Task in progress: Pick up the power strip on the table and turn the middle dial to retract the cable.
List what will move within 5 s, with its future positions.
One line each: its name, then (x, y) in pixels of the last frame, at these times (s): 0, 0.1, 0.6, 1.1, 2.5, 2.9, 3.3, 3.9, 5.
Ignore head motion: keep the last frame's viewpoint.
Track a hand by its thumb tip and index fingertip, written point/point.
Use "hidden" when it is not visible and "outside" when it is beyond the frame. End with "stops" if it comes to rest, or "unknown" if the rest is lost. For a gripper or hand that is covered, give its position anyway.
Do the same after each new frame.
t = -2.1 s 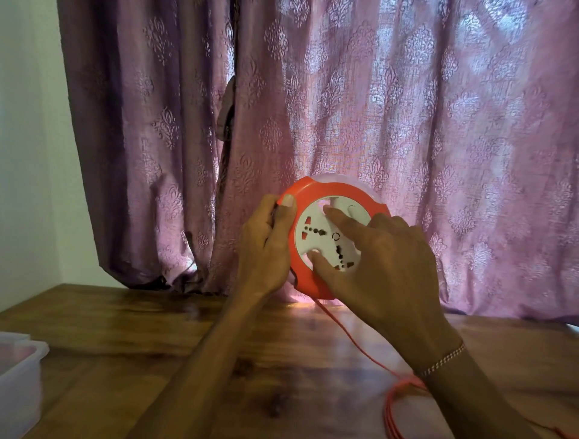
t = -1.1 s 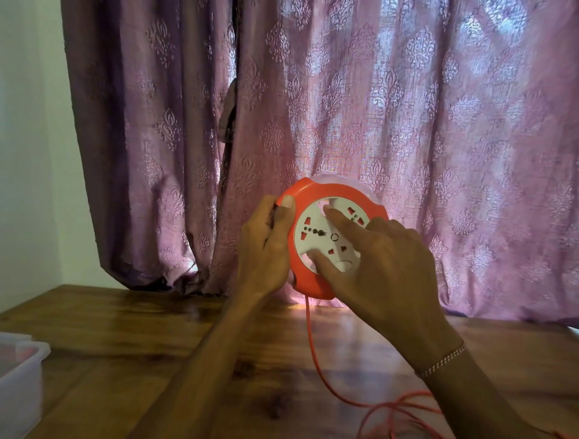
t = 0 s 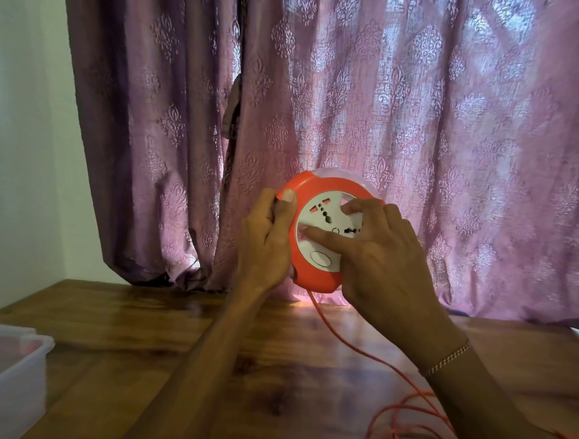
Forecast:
right hand: (341, 250)/(309, 224) (343, 253)/(314, 216) (347, 232)/(335, 220) (351, 252)/(315, 223) (336, 256)/(320, 210) (321, 243)/(338, 205) (355, 255)/(313, 248) (325, 252)/(328, 204) (337, 260)/(320, 216)

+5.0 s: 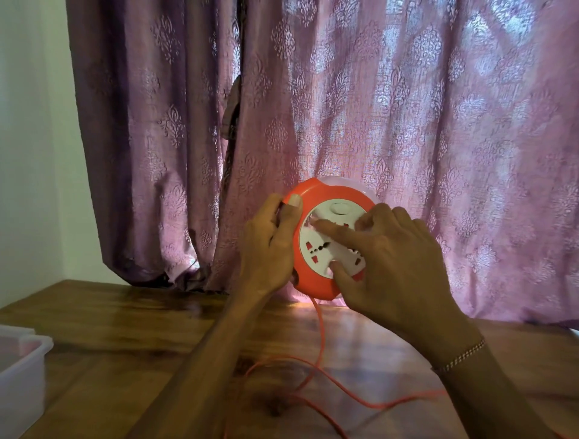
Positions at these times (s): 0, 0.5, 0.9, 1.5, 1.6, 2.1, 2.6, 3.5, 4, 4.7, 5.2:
right hand: (336, 260)/(319, 216) (361, 240)/(335, 234) (352, 255)/(314, 229) (330, 236)/(332, 204) (353, 240)/(326, 229) (351, 258)/(313, 243) (323, 239)/(345, 207) (348, 256)/(316, 228) (313, 254)/(330, 209) (347, 264)/(316, 253) (318, 243)/(338, 204)

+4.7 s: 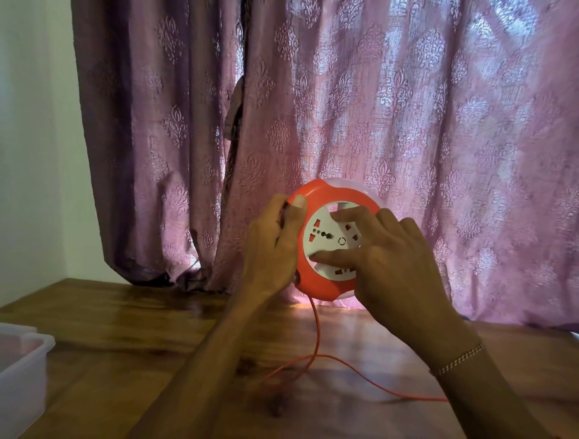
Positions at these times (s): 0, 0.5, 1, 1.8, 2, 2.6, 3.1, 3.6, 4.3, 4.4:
right hand: (349, 266)/(319, 254) (320, 244)/(341, 206) (362, 268)/(313, 248) (318, 246)/(342, 206) (346, 237)/(342, 221) (349, 258)/(318, 229) (335, 231)/(347, 207) (354, 255)/(316, 239) (357, 248)/(330, 238) (363, 265)/(317, 248)

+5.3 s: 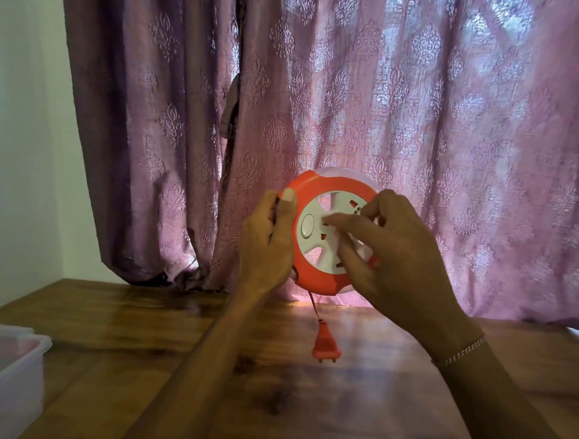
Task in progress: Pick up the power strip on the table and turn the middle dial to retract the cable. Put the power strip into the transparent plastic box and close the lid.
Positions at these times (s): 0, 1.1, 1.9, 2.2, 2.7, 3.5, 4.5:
orange and white round power strip reel: (336, 232) (342, 239) (333, 228) (327, 219) (326, 217) (12, 320) (352, 289)
transparent plastic box with red latches: (16, 378) (16, 378) (16, 378) (16, 378) (16, 378) outside (331, 397)
left hand: (288, 188)/(293, 210) (298, 194)/(302, 217) (283, 187)/(289, 210) (271, 182)/(283, 204) (259, 171)/(273, 201) outside (344, 409)/(320, 382)
right hand: (344, 231)/(332, 213) (332, 264)/(322, 212) (326, 249)/(332, 198) (369, 201)/(395, 183) (339, 208)/(345, 198) (23, 299)/(61, 285) (369, 273)/(362, 265)

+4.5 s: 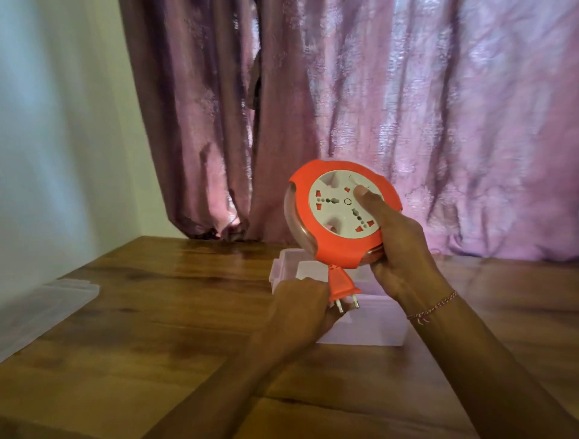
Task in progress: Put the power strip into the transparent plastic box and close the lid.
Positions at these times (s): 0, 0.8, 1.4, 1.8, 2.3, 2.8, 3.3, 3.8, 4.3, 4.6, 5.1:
orange and white round power strip reel: (344, 208) (354, 262) (350, 289) (341, 287) stops
transparent plastic box with red latches: (344, 303) (365, 308) (360, 305) stops
transparent plastic lid: (32, 317) (32, 317) (32, 317) (32, 317) (32, 317) outside outside (96, 234) (304, 216) (370, 240) (366, 271)
left hand: (346, 297)/(331, 286) (343, 314)/(324, 253) (339, 310)/(316, 257) (311, 288)/(287, 240) (82, 281)/(54, 287) outside outside (34, 226)/(84, 233) (250, 209)/(265, 208) (306, 230)/(314, 234) (305, 261)/(313, 266)
right hand: (355, 196)/(356, 195) (355, 246)/(353, 239) (349, 283)/(360, 288) (329, 257)/(355, 233) (117, 279)/(133, 264) (22, 287)/(58, 271) (63, 250)/(83, 258) (227, 171)/(202, 197) (360, 213)/(367, 198) (416, 230)/(413, 229) (420, 259)/(410, 270)

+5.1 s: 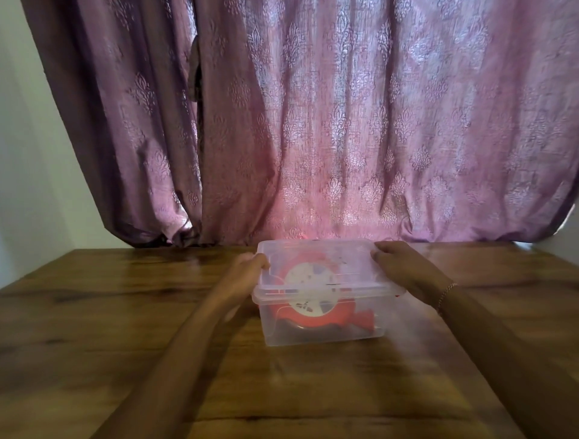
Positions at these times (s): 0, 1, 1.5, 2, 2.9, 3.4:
orange and white round power strip reel: (311, 290) (311, 290) (311, 290) (311, 290) (130, 297) outside
transparent plastic box with red latches: (324, 304) (305, 292) (304, 288) (303, 287) (160, 305) outside
transparent plastic lid: (324, 269) (303, 259) (302, 256) (300, 255) (69, 278) outside
left hand: (262, 262)/(272, 267) (252, 260)/(240, 264) (266, 266)/(244, 248) (263, 266)/(256, 248) (125, 292)/(74, 279) outside
right hand: (376, 250)/(367, 262) (354, 239)/(365, 249) (349, 261)/(356, 248) (353, 257)/(359, 239) (196, 256)/(200, 250) (4, 272)/(35, 269)

